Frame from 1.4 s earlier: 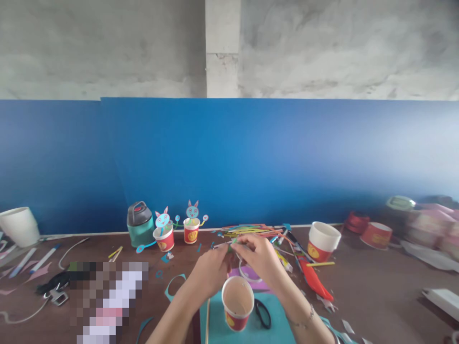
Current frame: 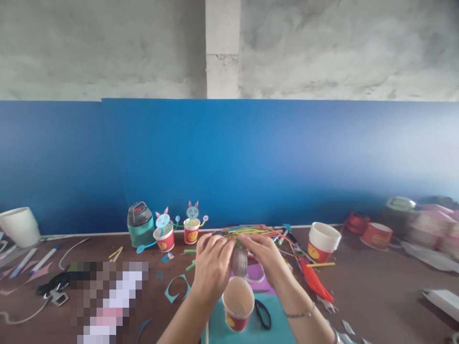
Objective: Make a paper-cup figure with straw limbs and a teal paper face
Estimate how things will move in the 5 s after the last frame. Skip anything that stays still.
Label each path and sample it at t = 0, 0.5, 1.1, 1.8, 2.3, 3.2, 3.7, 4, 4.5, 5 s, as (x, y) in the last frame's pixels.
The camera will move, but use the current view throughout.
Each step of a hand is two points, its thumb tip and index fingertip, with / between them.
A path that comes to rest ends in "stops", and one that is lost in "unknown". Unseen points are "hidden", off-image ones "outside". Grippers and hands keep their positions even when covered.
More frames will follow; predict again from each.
taped green and pink straws: (229, 237) (227, 235) (219, 233) (225, 236) (227, 238) (220, 236) (226, 243) (225, 243) (223, 240) (211, 255)
small clear tape roll: (240, 261) (231, 246) (226, 246) (231, 246) (232, 246) (229, 245) (234, 249) (235, 250) (233, 247) (240, 250)
left hand: (230, 248)/(236, 239) (220, 242)/(225, 234) (214, 236)/(218, 234) (225, 237)/(227, 243) (227, 239)/(228, 246) (220, 232)/(217, 236) (225, 238)/(225, 244) (226, 243)/(229, 242) (223, 237)/(224, 246) (222, 238)/(220, 246)
right hand: (239, 234)/(237, 245) (226, 250)/(233, 256) (228, 248)/(236, 266) (230, 245)/(238, 259) (231, 247)/(241, 261) (229, 247)/(237, 260) (229, 249)/(238, 261) (227, 251)/(237, 261) (227, 252)/(240, 264) (232, 245)/(242, 260)

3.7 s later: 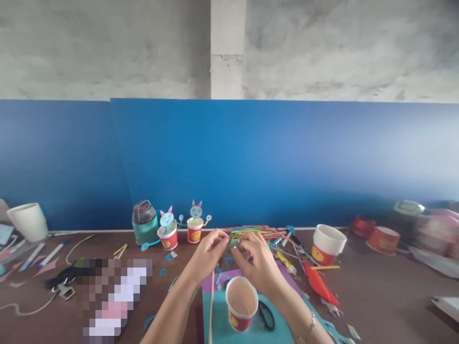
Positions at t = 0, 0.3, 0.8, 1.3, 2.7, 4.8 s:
taped green and pink straws: (230, 243) (229, 242) (227, 240) (216, 254) (226, 242) (221, 245)
small clear tape roll: (238, 248) (240, 250) (238, 247) (245, 251) (241, 249) (226, 258)
left hand: (230, 238)/(229, 244) (230, 243)/(233, 242) (228, 237)/(229, 246) (227, 237)/(224, 245) (232, 244)/(230, 243) (222, 244)/(222, 250)
right hand: (233, 248)/(242, 261) (231, 251)/(241, 261) (231, 252)/(245, 264) (236, 245)/(246, 260) (232, 247)/(240, 257) (259, 284)/(253, 276)

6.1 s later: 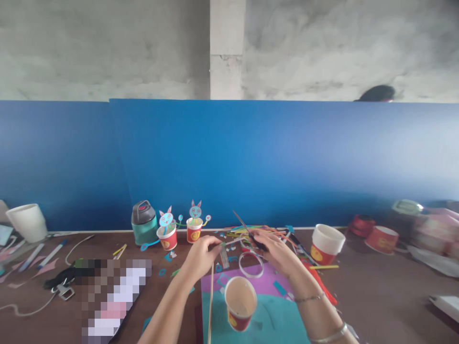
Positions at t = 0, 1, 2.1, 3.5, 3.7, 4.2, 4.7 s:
taped green and pink straws: (219, 245) (214, 254) (216, 253) (215, 250) (215, 250) (215, 250) (216, 254)
small clear tape roll: (224, 259) (222, 272) (224, 271) stops
black-handled scissors: (254, 242) (245, 262) (246, 263) (247, 262) (248, 263) (247, 264) (249, 241)
left hand: (221, 246)/(224, 247) (223, 258)/(225, 258) (223, 255)/(226, 256) (222, 252)/(226, 253) (221, 252)/(225, 253) (222, 253)/(226, 253) (224, 237)/(224, 238)
right hand: (256, 234)/(249, 233) (250, 270)/(241, 270) (254, 273)/(244, 271) (253, 274)/(244, 266) (254, 272)/(244, 269) (249, 276)/(243, 273) (241, 248)/(242, 239)

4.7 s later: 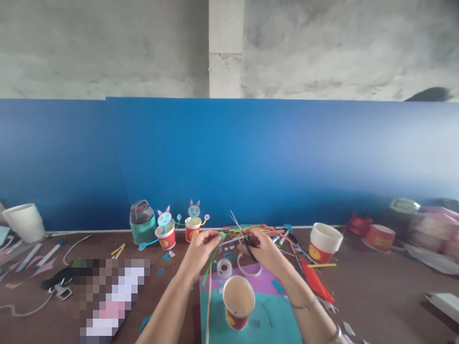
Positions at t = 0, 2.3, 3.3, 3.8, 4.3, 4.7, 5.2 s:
taped green and pink straws: (214, 253) (230, 256) (233, 259) (224, 256) (223, 254) (213, 244) (214, 240)
black-handled scissors: (247, 240) (260, 290) stops
left hand: (222, 236)/(222, 237) (238, 250)/(231, 247) (231, 234)/(234, 237) (230, 235)/(233, 243) unknown
right hand: (239, 247)/(240, 237) (243, 240)/(243, 254) (230, 250)/(236, 264) (226, 258)/(226, 259) (229, 256)/(231, 228) (223, 268)/(220, 240) (235, 248)/(235, 248)

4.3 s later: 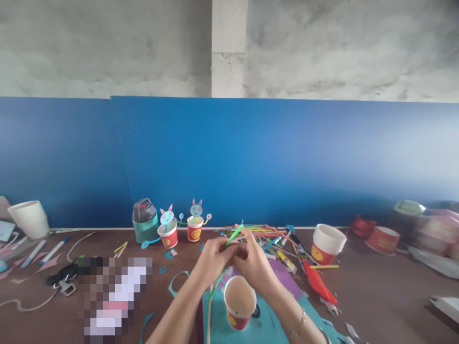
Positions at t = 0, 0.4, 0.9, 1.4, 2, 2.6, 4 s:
red paper cup: (240, 303) (240, 303) (240, 303) (240, 303) (240, 303) (240, 303) (226, 286)
taped green and pink straws: (226, 253) (216, 243) (217, 240) (239, 247) (240, 253) (243, 253) (233, 265)
right hand: (232, 256)/(234, 228) (225, 267)/(222, 240) (238, 248)/(238, 248) (241, 238)/(240, 246) (241, 236)/(248, 254) (239, 246)/(245, 259) (231, 267)/(221, 266)

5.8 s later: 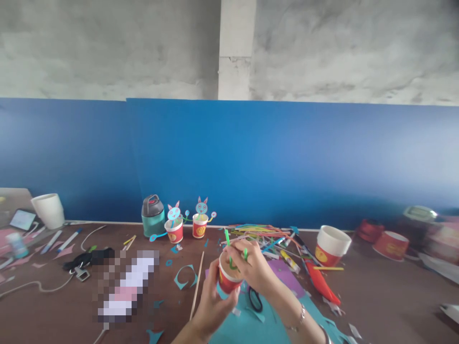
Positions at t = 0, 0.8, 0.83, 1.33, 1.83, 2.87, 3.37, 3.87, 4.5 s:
red paper cup: (229, 274) (228, 275) (228, 275) (230, 277) (231, 282) (234, 272) (228, 268) (222, 264) (220, 267)
taped green and pink straws: (233, 256) (234, 263) (234, 263) (236, 270) (242, 271) (239, 271) (249, 261) (227, 265) (226, 258)
left hand: (236, 285)/(229, 259) (235, 287)/(227, 262) (235, 287)/(227, 262) (236, 290)/(228, 262) (239, 295)/(230, 262) (233, 284)/(226, 258) unknown

